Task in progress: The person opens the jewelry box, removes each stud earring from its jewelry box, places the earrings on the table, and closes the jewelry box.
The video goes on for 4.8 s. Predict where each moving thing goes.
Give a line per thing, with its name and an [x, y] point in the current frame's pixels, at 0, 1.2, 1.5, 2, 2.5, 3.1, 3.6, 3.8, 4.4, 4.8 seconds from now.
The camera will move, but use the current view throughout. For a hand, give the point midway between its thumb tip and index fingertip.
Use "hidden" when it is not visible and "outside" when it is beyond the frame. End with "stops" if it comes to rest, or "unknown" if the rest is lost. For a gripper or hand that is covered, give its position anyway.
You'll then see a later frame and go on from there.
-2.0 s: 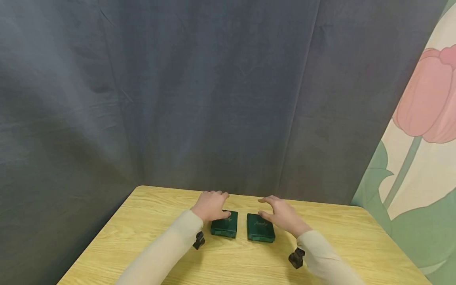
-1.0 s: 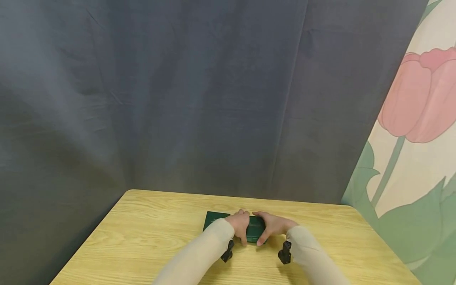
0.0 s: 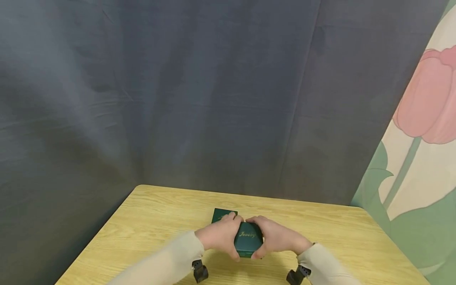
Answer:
green jewelry box lid: [248, 237] [247, 258] stops
green jewelry box base with black insert: [247, 246] [247, 266] stops
left hand: [249, 241] [246, 262] [246, 261] [248, 261] [258, 262] [258, 264] [257, 264] [258, 264] [258, 264] [259, 259]
right hand: [252, 237] [262, 263] [264, 264] [262, 264] [262, 264] [261, 264] [261, 265] [261, 263] stops

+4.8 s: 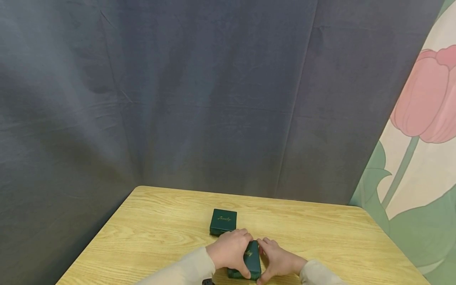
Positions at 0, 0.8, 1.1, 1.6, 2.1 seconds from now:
green jewelry box lid: [247, 256] [187, 197] [184, 211] [184, 215] [182, 217]
left hand: [258, 259] [194, 194] [190, 209] [191, 212] [199, 197]

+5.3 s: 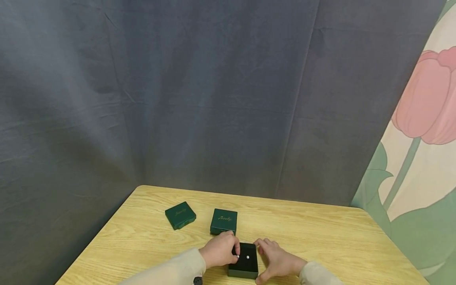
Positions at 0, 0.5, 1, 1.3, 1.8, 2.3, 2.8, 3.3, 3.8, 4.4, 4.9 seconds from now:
pearl stud earring: [238, 256] [238, 256] [238, 255] [239, 250] [219, 211] [208, 235] [207, 243] [208, 246] stops
left hand: [242, 259] [242, 259] [242, 258] [244, 251] [224, 213] [212, 236] [213, 245] [214, 246] [213, 246] [230, 211] [256, 242]

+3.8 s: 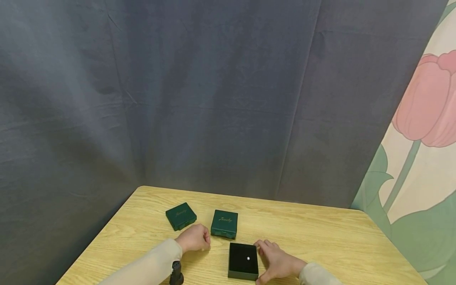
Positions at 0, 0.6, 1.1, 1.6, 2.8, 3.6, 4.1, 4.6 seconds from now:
pearl stud earring: [249, 258] [249, 258] [249, 258] [249, 258] [248, 259] [249, 259] [248, 252] [220, 209]
left hand: [214, 247] [231, 212] [256, 244] [252, 261] [253, 262] [254, 262] [252, 253] [225, 211]

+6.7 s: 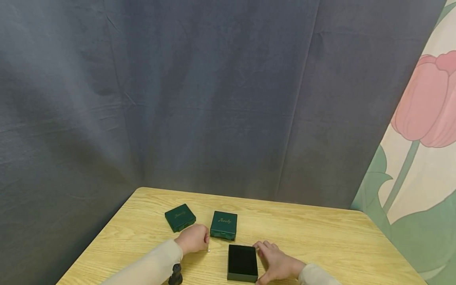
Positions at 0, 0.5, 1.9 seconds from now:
left hand: [210, 246] [211, 246] [191, 206]

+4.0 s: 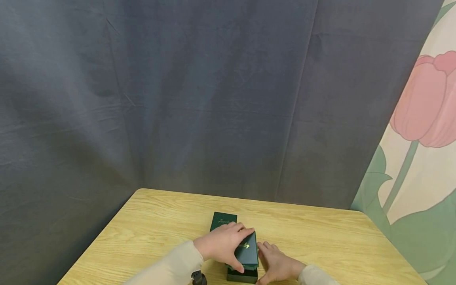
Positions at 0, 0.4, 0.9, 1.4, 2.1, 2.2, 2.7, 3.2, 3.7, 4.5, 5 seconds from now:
green jewelry box lid: [244, 249] [244, 258] [244, 260] [244, 262] [244, 263] [244, 263] [243, 262] [244, 261] [250, 250] [262, 224] [260, 227]
green jewelry box base with black insert: [242, 273] [242, 275] [243, 275] hidden hidden hidden [243, 270] [244, 270] [250, 260] [261, 231] [259, 234]
left hand: [256, 249] [256, 259] [257, 260] [257, 263] [256, 264] [256, 263] [248, 263] [248, 264] [254, 253] [262, 226] [261, 222]
right hand: [258, 260] [258, 262] [258, 262] [257, 265] [257, 266] [257, 265] [257, 265] [254, 259] [258, 248] [268, 224] [268, 223]

